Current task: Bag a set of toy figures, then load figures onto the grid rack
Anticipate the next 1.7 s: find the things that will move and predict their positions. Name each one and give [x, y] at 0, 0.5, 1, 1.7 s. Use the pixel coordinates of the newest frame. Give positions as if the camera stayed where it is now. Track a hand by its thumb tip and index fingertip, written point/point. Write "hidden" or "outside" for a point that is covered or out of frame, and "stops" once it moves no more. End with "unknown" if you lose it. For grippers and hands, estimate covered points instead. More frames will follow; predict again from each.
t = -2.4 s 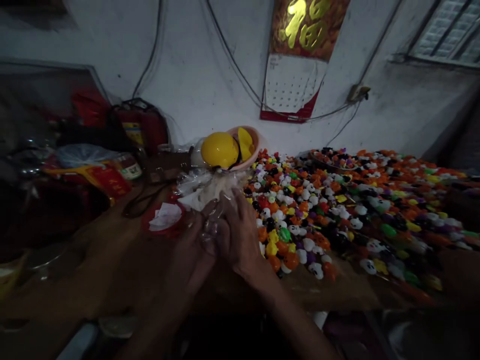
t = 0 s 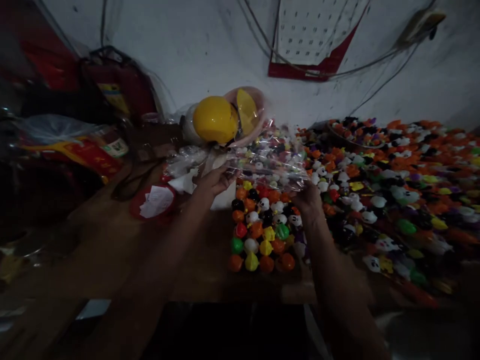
clear plastic bag: [266, 160] [261, 174] [265, 191] [260, 191]
set of colorful toy figures on a grid rack: [261, 230] [261, 230] [253, 270] [251, 273]
right hand: [297, 174]/[301, 182] [277, 189]/[277, 199] [289, 220]/[282, 225] [284, 236]/[279, 232]

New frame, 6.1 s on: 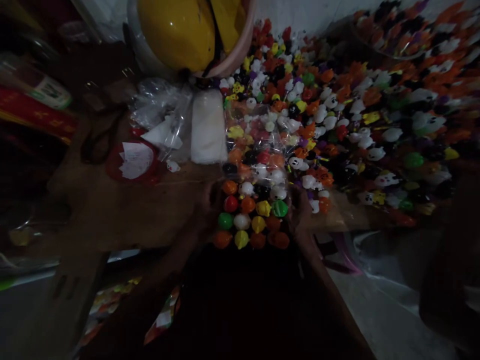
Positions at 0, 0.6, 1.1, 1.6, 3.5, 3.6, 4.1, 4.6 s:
clear plastic bag: [257, 147] [263, 151] [260, 155] [258, 179] [231, 238] [236, 239] [231, 255] [240, 219]
set of colorful toy figures on a grid rack: [253, 200] [249, 207] [247, 206] [256, 225] [249, 194] [246, 199] [242, 201] [242, 201]
left hand: [225, 192]/[224, 185] [221, 184]/[224, 184] [221, 204]/[214, 211] [220, 254]/[205, 260] [154, 243]/[159, 275] [176, 259]/[181, 277] [182, 288]/[177, 291] [229, 257]/[211, 271]
right hand: [287, 199]/[289, 190] [288, 194]/[285, 204] [290, 215]/[286, 219] [295, 267]/[289, 265] [310, 253]/[300, 264] [291, 261]/[285, 270] [306, 269]/[306, 262] [257, 255]/[254, 241]

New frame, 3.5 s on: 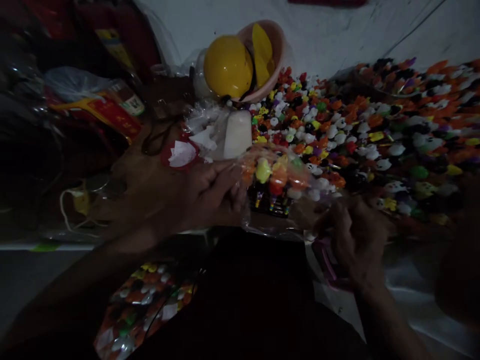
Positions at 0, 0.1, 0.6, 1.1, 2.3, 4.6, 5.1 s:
clear plastic bag: [276, 185] [273, 197] [264, 215] [266, 200] [262, 198] [262, 183] [262, 183]
set of colorful toy figures on a grid rack: [276, 178] [272, 185] [266, 190] stops
small white paper label: hidden hidden hidden hidden hidden [184, 130] [266, 258]
left hand: [246, 163]/[236, 192] [240, 192]/[235, 214] [225, 236]/[213, 248] [253, 233]/[236, 244] [272, 251]/[275, 249] [181, 137]/[178, 136] [265, 266]/[268, 249]
right hand: [330, 201]/[321, 215] [314, 219]/[307, 232] [325, 233]/[322, 240] [276, 237]/[271, 229] unknown

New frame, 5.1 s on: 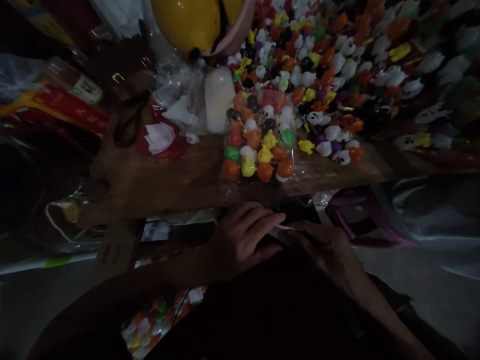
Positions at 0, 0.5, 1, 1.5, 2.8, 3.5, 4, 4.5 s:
clear plastic bag: [259, 143] [265, 145] [276, 143] [283, 146] [289, 157] [282, 158] [287, 159] [283, 157]
small white paper label: [281, 230] [277, 212] [275, 142] [283, 142] [287, 146] stops
left hand: [280, 239]/[281, 219] [248, 188]/[253, 180] [305, 202]/[312, 188] [311, 197]/[318, 183] [280, 144]/[278, 124] unknown
right hand: [290, 232]/[282, 236] [283, 207]/[272, 213] [283, 138]/[280, 138] [289, 165]/[286, 139] [347, 169]/[343, 123] [325, 196]/[331, 180] [357, 201]/[351, 186] [304, 188]/[303, 197]

